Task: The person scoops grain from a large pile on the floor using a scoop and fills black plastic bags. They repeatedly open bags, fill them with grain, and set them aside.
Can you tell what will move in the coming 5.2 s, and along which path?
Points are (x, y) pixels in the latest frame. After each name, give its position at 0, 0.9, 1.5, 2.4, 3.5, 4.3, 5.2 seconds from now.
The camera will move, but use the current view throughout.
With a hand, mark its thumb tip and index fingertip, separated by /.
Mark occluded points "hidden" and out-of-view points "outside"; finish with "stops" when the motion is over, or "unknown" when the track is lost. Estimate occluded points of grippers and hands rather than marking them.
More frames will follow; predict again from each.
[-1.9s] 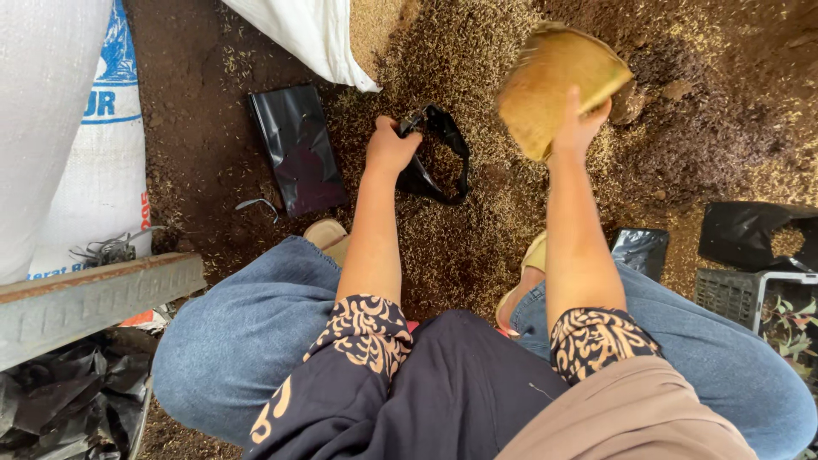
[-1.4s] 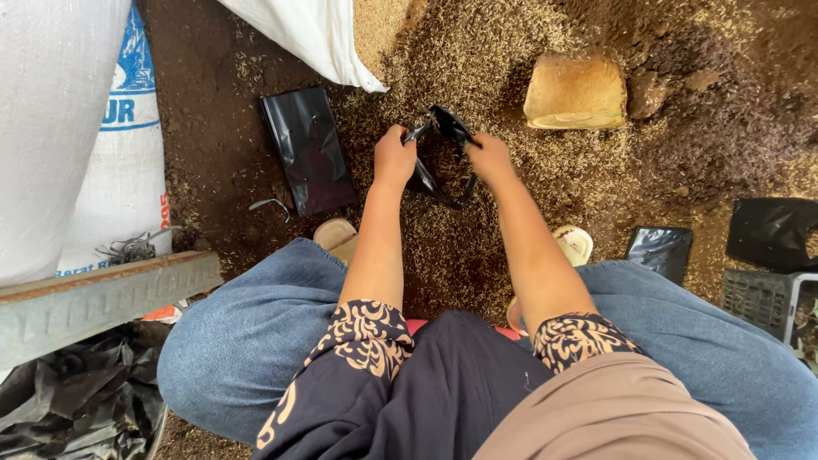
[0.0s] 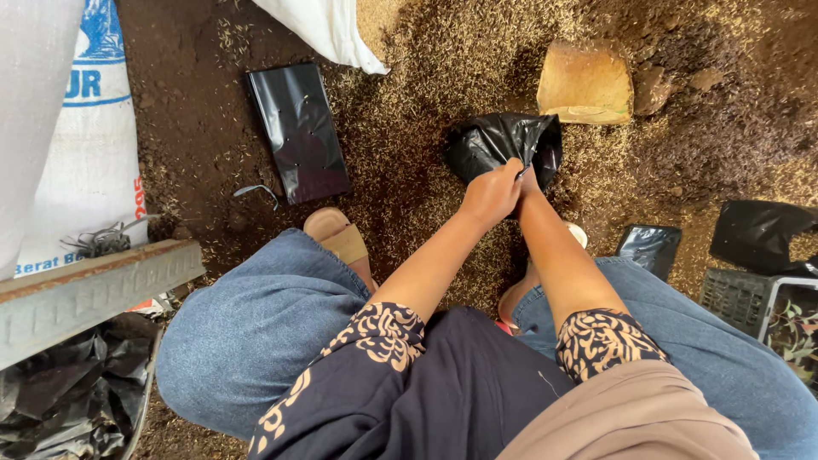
black plastic bag: (504, 149) (497, 145) (500, 149) (517, 144) (481, 147) (497, 155) (510, 149)
left hand: (519, 181)/(516, 170) (502, 160)/(505, 152) (451, 159)/(442, 146) (486, 131)/(474, 107) (451, 130)/(449, 123) (493, 116)/(498, 112) (498, 175)/(491, 146)
right hand: (484, 166)/(483, 172) (480, 124)/(473, 132) (506, 110)/(494, 115) (491, 145)/(482, 147) (529, 151)/(530, 136) (492, 159)/(491, 151) (490, 155)/(487, 154)

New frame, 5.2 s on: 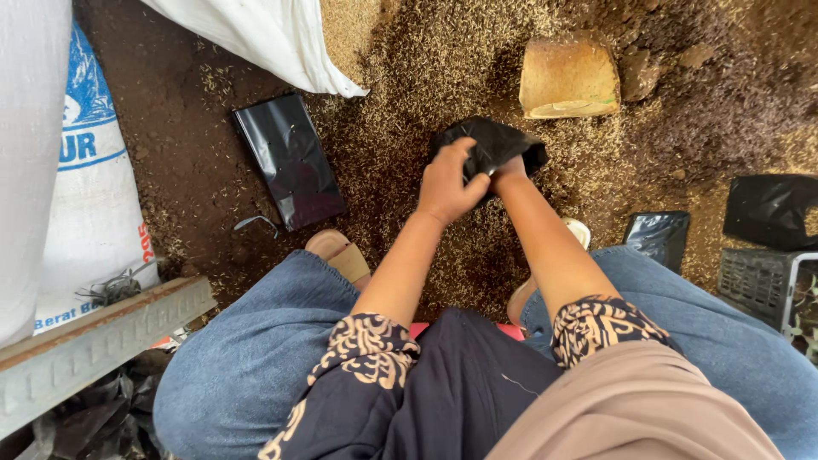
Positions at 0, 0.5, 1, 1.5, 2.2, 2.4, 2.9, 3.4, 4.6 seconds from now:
yellow plastic scoop: (569, 79) (569, 79) (569, 79) (569, 79) (569, 79) (569, 79) (561, 85) (601, 23) (527, 73)
black plastic bag: (489, 151) (479, 176) (476, 162) (457, 165) (444, 170) (451, 157) (444, 172) stops
left hand: (476, 179)/(466, 152) (449, 130)/(429, 152) (466, 196)/(441, 148) (459, 195)/(443, 216) (429, 173)/(402, 155) (419, 161)/(407, 161) (407, 107)/(401, 133) (417, 61)/(385, 49) (461, 101)/(442, 72)
right hand: (472, 159)/(471, 158) (481, 191)/(475, 177) (449, 163)/(446, 147) (471, 145)/(451, 123) (470, 161)/(485, 145) (487, 131)/(499, 140) (564, 92)/(586, 119) (609, 47)/(673, 12) (544, 81)/(546, 71)

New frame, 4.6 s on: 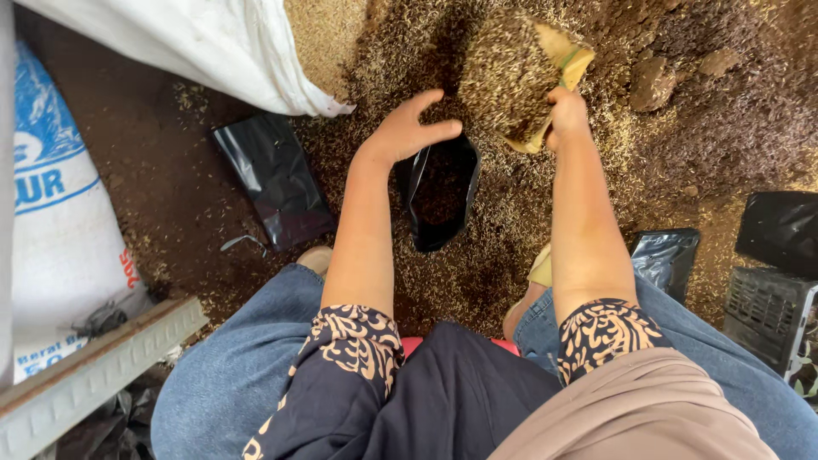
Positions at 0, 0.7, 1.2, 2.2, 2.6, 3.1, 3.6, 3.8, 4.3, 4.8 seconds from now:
yellow plastic scoop: (530, 84) (504, 150) (465, 146) (552, 82) stops
black plastic bag: (442, 192) (430, 189) (434, 179) (459, 177) (461, 179) (464, 170) stops
left hand: (455, 129)/(437, 93) (411, 165)/(405, 170) (420, 160)/(419, 156) (431, 169)/(417, 177) (423, 175)/(407, 179) (463, 185)/(458, 185) (479, 187)/(474, 185) (473, 184)/(469, 180) (457, 188)/(453, 182) (443, 181)/(438, 176)
right hand: (547, 97)/(550, 84) (522, 163)/(537, 144) (434, 166)/(494, 118) (502, 175)/(503, 162) (509, 174)/(522, 160) (473, 190)/(473, 181) (470, 186)/(467, 174) (463, 182)/(459, 169) (462, 182)/(451, 168) (456, 180)/(451, 170)

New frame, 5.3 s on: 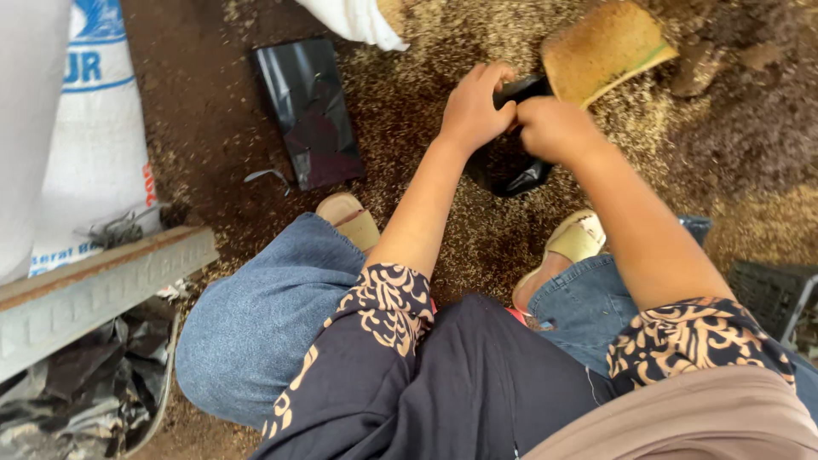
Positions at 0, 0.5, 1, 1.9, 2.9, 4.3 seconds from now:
black plastic bag: (511, 143) (497, 149) (496, 139) (491, 137) (484, 129) (457, 147)
left hand: (511, 109)/(507, 82) (471, 110)/(467, 108) (469, 136)/(458, 85) (491, 159)/(494, 158) (497, 135)/(498, 131) (426, 158)/(408, 142)
right hand: (535, 133)/(525, 131) (534, 147)/(542, 150) (529, 107)/(540, 99) (479, 163)/(481, 135) (469, 147)/(471, 139) (501, 134)/(510, 131)

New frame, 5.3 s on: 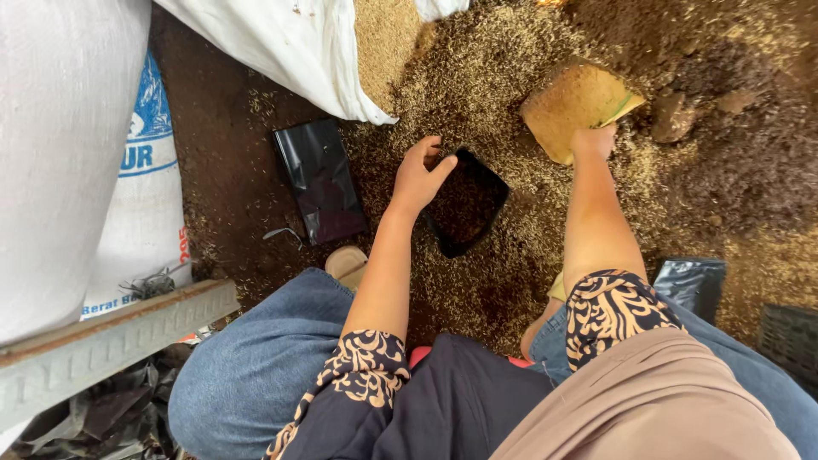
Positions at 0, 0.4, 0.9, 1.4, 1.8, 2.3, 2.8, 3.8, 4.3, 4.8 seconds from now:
yellow plastic scoop: (579, 109) (582, 98) (565, 107) (531, 122) (567, 118) (556, 152) (508, 158) (553, 106) stops
black plastic bag: (465, 201) (465, 201) (465, 201) (465, 201) (465, 201) (460, 204) (464, 200) (476, 193) (484, 196) (465, 203)
left hand: (449, 157)/(433, 141) (438, 128)/(395, 129) (454, 117)/(413, 123) (511, 91)/(509, 99) (468, 139)/(449, 114) (442, 169)/(433, 166) (449, 161)/(442, 163) (434, 175)/(426, 186) (440, 182)/(432, 188) (430, 219)/(430, 235)
right hand: (585, 128)/(614, 116) (609, 123)/(635, 77) (592, 123)/(611, 79) (536, 121)/(555, 105) (589, 119)/(594, 119) (584, 160)/(589, 144) (485, 185)/(541, 144) (530, 180)/(533, 191) (533, 185)/(537, 192) (476, 219)/(491, 190)

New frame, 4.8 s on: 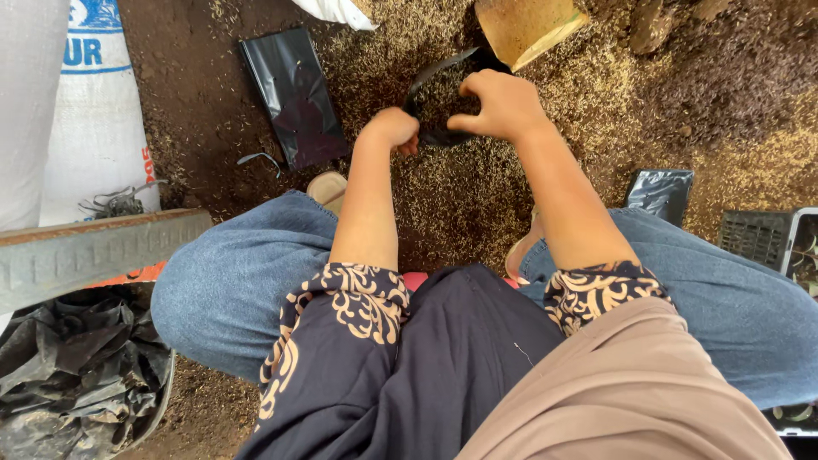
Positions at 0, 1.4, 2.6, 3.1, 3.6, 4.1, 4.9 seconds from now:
black plastic bag: (451, 98) (432, 97) (607, 56) outside (795, 92) hidden hidden
flat black plastic bag: (294, 98) (294, 98) (294, 98) (294, 98) (294, 98) (294, 98) (332, 73)
left hand: (414, 130)/(415, 148) (377, 98)/(375, 99) (558, 54)/(546, 62) (781, 116)/(756, 135) (626, 64)/(629, 58) (344, 93)/(324, 85) (342, 93)/(336, 97)
right hand: (462, 120)/(477, 89) (492, 68)/(489, 70) (660, 41)/(666, 31) unknown

